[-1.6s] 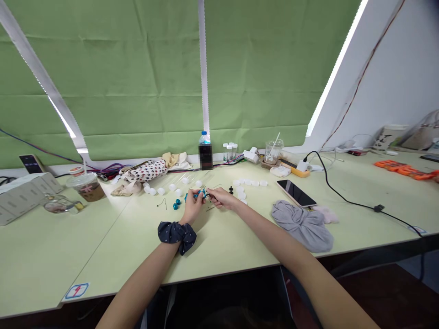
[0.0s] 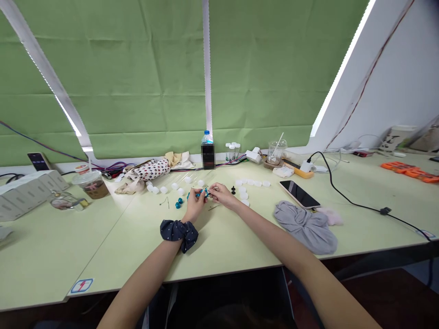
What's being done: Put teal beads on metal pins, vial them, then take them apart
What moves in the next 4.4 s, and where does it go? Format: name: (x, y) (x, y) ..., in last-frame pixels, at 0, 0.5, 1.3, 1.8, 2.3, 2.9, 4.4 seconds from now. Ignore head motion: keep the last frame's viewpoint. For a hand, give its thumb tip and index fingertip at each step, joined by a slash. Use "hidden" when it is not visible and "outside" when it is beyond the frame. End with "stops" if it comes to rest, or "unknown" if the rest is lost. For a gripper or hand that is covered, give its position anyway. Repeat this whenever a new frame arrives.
left hand: (206, 190)/(202, 192) (196, 186)/(191, 188) (179, 205)/(183, 204) (191, 199)/(188, 192) (192, 193)/(192, 192) (210, 192)/(209, 191) (207, 191)/(207, 190)
right hand: (208, 189)/(211, 190) (222, 188)/(218, 186) (229, 195)/(224, 189) (231, 194)/(225, 191) (223, 188)/(220, 187) (207, 187)/(210, 190) (207, 189)/(208, 189)

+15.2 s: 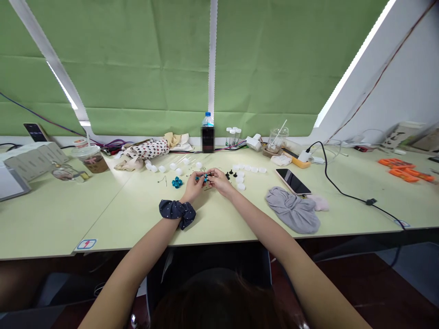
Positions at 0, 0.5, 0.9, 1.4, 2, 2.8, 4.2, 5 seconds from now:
small black cap: hidden hidden hidden hidden hidden hidden (228, 175) (205, 180)
right hand: (205, 174)/(208, 173) (206, 174)/(208, 173) (205, 174)/(208, 175) (205, 177)/(207, 174) (204, 177)/(205, 175) (199, 182)/(200, 180) (233, 178)/(228, 175) (203, 183)/(201, 181)

